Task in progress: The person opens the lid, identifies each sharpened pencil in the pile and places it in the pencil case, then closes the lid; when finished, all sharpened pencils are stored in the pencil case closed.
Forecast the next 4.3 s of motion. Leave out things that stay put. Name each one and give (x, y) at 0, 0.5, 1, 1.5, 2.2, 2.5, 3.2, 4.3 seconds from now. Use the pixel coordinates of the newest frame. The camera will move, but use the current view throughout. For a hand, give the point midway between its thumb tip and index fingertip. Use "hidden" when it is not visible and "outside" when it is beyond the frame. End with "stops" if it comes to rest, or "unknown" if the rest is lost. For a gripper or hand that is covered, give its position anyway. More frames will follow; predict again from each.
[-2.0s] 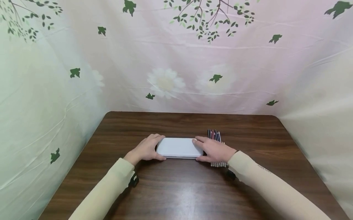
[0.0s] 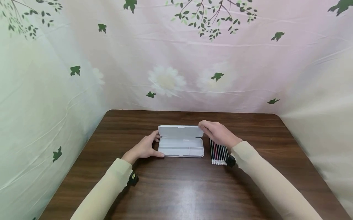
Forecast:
short green pencil: hidden hidden hidden hidden hidden hidden (227, 153) (236, 151)
right hand: (203, 130) (203, 126) (203, 131) (204, 137) (207, 133) (217, 136) (230, 149) (237, 149)

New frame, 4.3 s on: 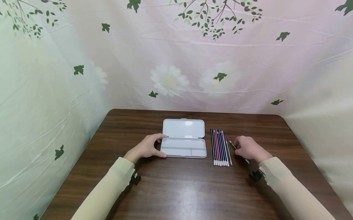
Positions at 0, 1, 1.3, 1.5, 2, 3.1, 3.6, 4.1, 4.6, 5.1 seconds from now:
short green pencil: (239, 152) (207, 145) (193, 148) (186, 150) (178, 153) (177, 150) stops
right hand: (240, 150) (207, 146) (193, 149) (187, 151) (179, 153) (219, 144) (231, 149) (234, 150) stops

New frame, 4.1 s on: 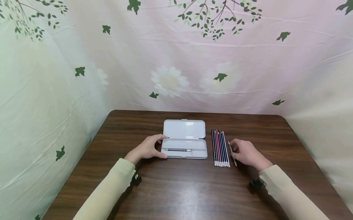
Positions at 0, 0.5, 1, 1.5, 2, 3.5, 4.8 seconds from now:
short green pencil: (233, 154) (236, 154) (235, 149) (223, 144) (203, 147) (177, 152) (177, 152)
right hand: (235, 150) (237, 152) (236, 150) (227, 145) (205, 148) (202, 151) (230, 155)

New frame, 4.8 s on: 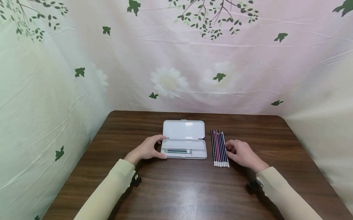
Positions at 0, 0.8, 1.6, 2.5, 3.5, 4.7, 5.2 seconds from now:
long dark blue pencil: (226, 149) (230, 146) (233, 142) (218, 142) (187, 144) (184, 145) (184, 145)
right hand: (230, 151) (233, 146) (237, 146) (222, 143) (192, 145) (210, 143) (223, 144)

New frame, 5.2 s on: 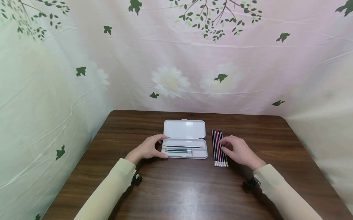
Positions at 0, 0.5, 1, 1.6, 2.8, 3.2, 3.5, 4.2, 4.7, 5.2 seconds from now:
long dark blue pencil: hidden (225, 149) (225, 149) (230, 151) (216, 145) (207, 144) (197, 145) (184, 145) stops
right hand: (224, 147) (229, 150) (228, 148) (233, 150) (221, 147) (209, 145) (200, 146) (187, 144) (193, 144) (212, 145)

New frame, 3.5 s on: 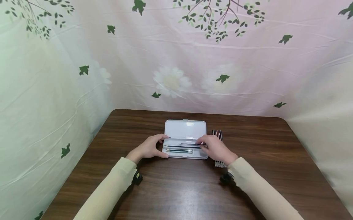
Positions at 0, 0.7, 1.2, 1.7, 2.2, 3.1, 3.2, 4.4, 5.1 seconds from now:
long dark blue pencil: (199, 145) (185, 145) stops
right hand: (201, 146) (188, 144) (194, 144) (213, 145) (228, 148) (225, 149) (225, 148) (225, 148) (229, 147)

